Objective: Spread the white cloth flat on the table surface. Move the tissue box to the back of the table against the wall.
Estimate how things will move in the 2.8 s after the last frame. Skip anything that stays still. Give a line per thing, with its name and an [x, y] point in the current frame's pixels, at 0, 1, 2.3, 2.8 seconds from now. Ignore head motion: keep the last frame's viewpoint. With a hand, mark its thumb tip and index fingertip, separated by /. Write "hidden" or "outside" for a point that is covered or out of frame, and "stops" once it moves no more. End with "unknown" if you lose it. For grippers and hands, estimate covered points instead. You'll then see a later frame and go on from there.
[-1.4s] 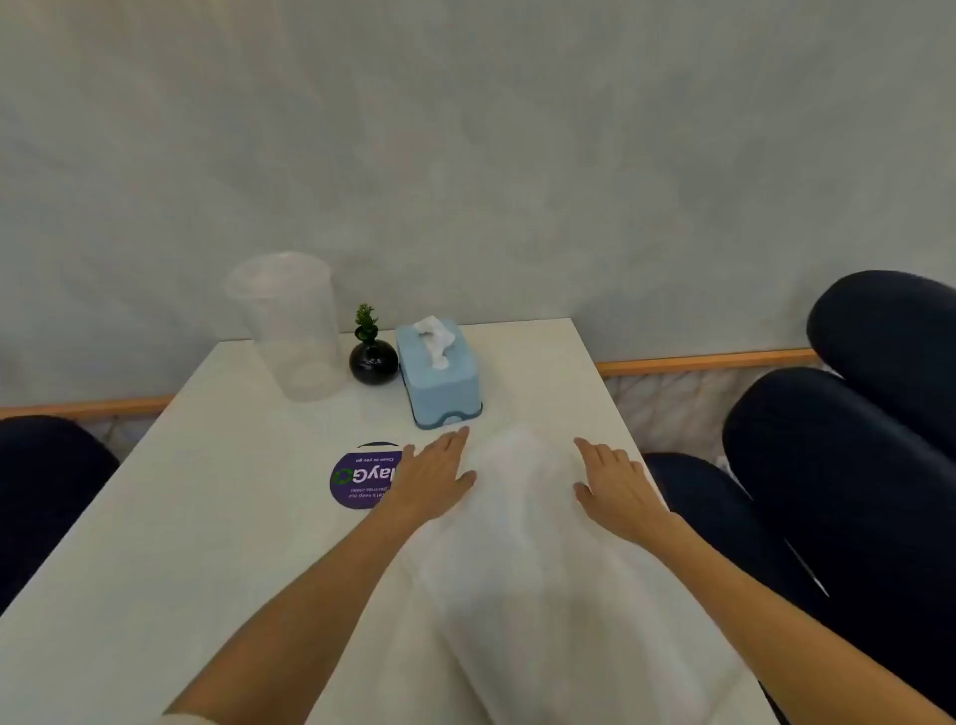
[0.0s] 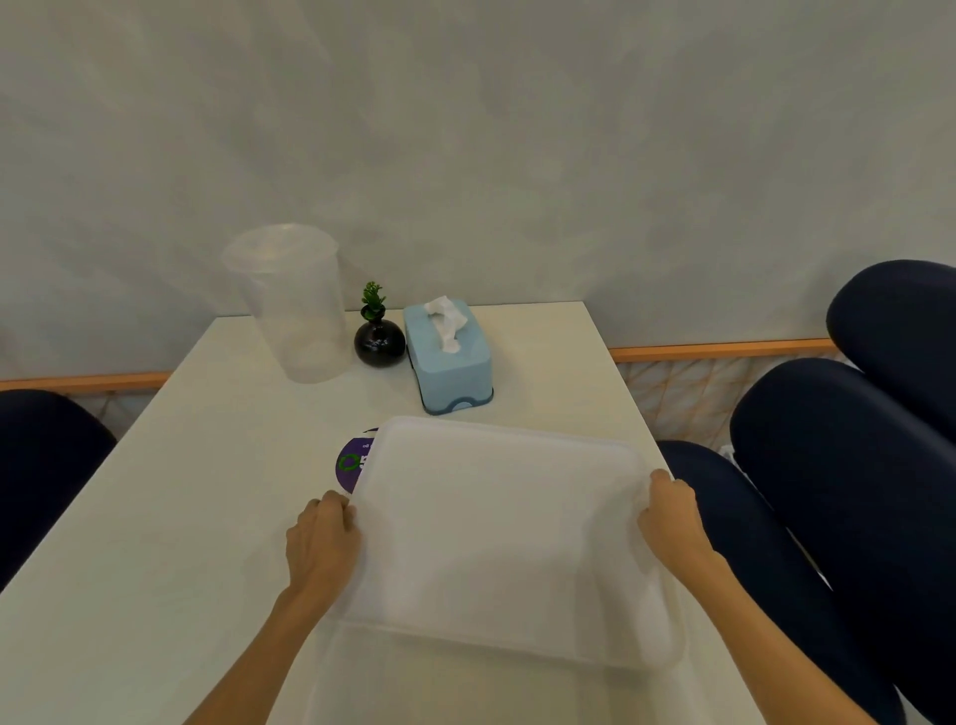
white translucent tray-like cloth: [508, 538] [521, 512] [517, 484] [517, 484]
light blue tissue box: [448, 356] [448, 356] [485, 347] [485, 335]
left hand: [338, 510]/[341, 515] [371, 512]/[368, 513] [462, 323]/[458, 317] [477, 342]/[453, 348]
right hand: [653, 505]/[656, 486] [652, 462]/[651, 453] [529, 308]/[538, 306] [528, 317]/[536, 316]

